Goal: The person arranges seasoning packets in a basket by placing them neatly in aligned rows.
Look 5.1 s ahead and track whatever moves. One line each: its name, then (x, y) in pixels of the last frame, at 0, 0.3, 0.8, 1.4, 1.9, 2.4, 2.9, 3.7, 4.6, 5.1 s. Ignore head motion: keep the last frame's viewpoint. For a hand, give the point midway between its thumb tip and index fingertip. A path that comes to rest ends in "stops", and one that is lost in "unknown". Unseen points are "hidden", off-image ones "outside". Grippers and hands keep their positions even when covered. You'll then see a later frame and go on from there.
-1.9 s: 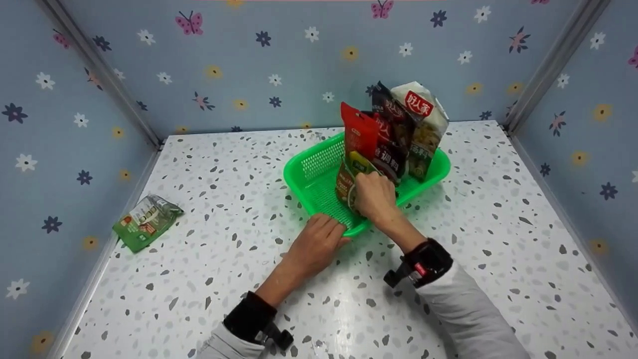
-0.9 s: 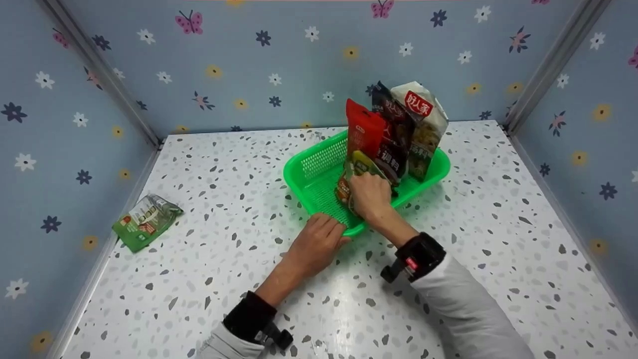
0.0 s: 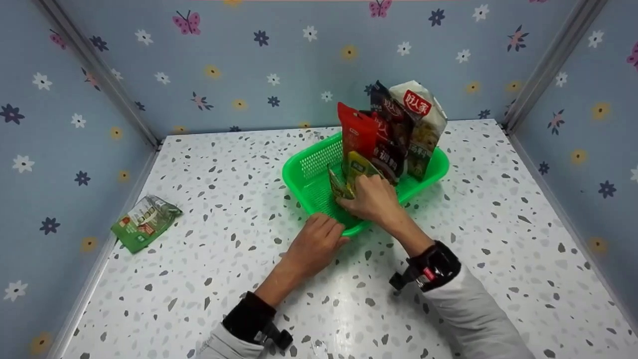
right hand: (343, 195) (340, 200) (340, 200) (348, 186) (349, 187) (350, 187) (338, 178) (347, 172) (338, 181) (343, 187)

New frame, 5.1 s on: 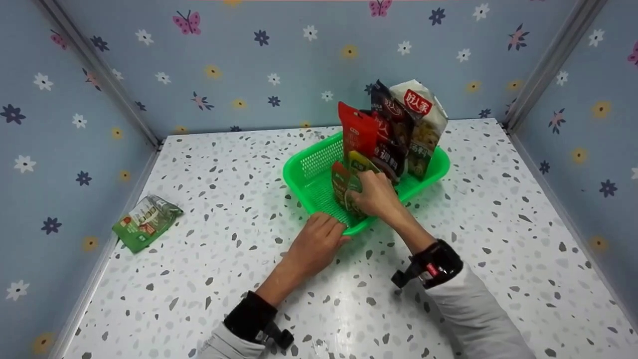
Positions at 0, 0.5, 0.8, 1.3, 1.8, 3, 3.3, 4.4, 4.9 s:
green-backed seasoning packet with food picture: (148, 222) (148, 222) (148, 222) (148, 222) (148, 222) (148, 222) (148, 222) (161, 220) (168, 222)
left hand: (339, 230) (339, 230) (339, 229) (339, 230) (340, 229) (236, 193) (181, 192) (148, 210) (151, 210)
right hand: (344, 187) (345, 188) (340, 184) (359, 190) (372, 208) stops

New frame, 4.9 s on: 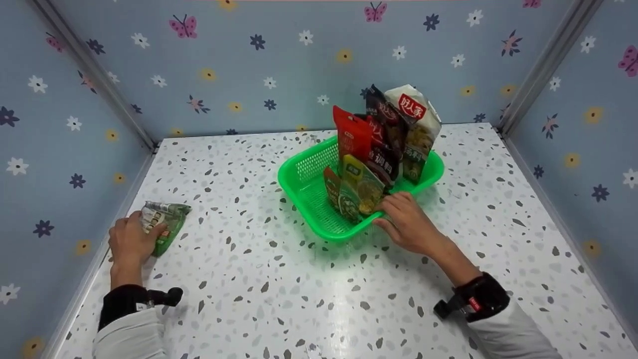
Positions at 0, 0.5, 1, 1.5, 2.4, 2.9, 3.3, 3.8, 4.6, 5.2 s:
green-backed seasoning packet with food picture: (161, 225) (171, 228) (188, 209) (243, 203) (322, 231) (326, 230) (331, 203) (336, 171) (334, 172) (328, 171)
left hand: (145, 213) (148, 212) (168, 187) (230, 176) (323, 208) (326, 207) (311, 177) (320, 173) (333, 185) (317, 177)
right hand: (366, 214) (366, 214) (366, 213) (362, 200) (331, 199) (336, 204) (349, 184) (362, 162) (359, 165) (349, 168)

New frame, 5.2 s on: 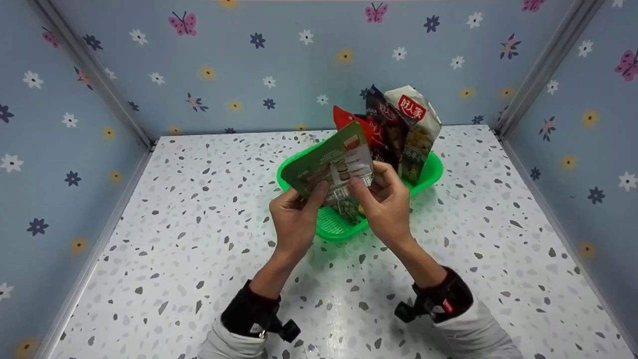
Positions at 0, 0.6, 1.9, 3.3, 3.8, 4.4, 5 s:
green-backed seasoning packet with food picture: (331, 171) (325, 167) (346, 177) (359, 171) (344, 180) (325, 200) (319, 208)
left hand: (317, 177) (301, 173) (329, 189) (292, 188) (297, 200) stops
right hand: (350, 168) (343, 176) (349, 186) (361, 173) (342, 185) (325, 203) (324, 212)

